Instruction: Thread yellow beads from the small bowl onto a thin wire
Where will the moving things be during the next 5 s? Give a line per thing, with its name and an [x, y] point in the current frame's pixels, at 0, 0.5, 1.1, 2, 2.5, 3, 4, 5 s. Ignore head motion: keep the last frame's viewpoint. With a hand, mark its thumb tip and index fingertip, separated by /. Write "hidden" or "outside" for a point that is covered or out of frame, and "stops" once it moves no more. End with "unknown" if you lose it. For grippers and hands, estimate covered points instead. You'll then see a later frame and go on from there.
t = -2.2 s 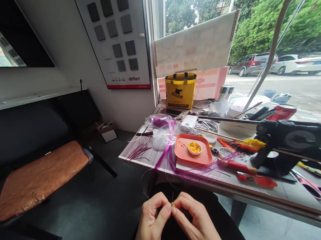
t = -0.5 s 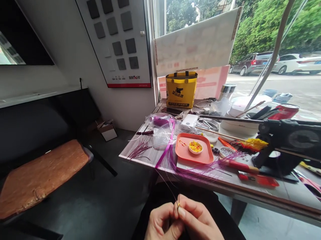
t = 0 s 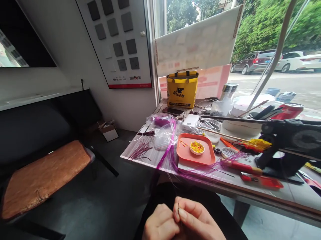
thin wire with yellow beads: [179, 209] [177, 205] [175, 210] [178, 205] [180, 207] [183, 211] [182, 207] [185, 213]
right hand: [182, 211]/[179, 224] [187, 209]/[180, 208] [181, 209]/[178, 217] [188, 210]/[183, 204] [188, 206]/[184, 211] [185, 208]/[188, 221] [185, 203]/[189, 214] [187, 215]/[184, 204]

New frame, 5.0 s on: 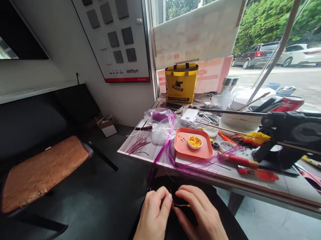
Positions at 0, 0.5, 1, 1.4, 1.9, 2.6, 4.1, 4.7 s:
left hand: [170, 196]/[171, 208] [176, 193]/[171, 212] [179, 196]/[171, 214] [177, 192]/[171, 211] [173, 193]/[174, 210] [178, 196]/[178, 212] [175, 190]/[172, 204] [177, 194]/[173, 209]
right hand: [182, 207]/[179, 197] [180, 206]/[176, 206] [183, 208]/[176, 208] [180, 203]/[178, 208] [176, 205]/[176, 208] [180, 207]/[180, 212] [180, 207]/[178, 207] [182, 206]/[180, 205]

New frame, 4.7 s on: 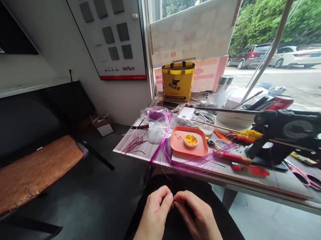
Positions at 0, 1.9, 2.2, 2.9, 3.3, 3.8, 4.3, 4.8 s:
thin wire with yellow beads: [173, 203] hidden hidden hidden hidden [178, 196] [178, 199] [185, 194]

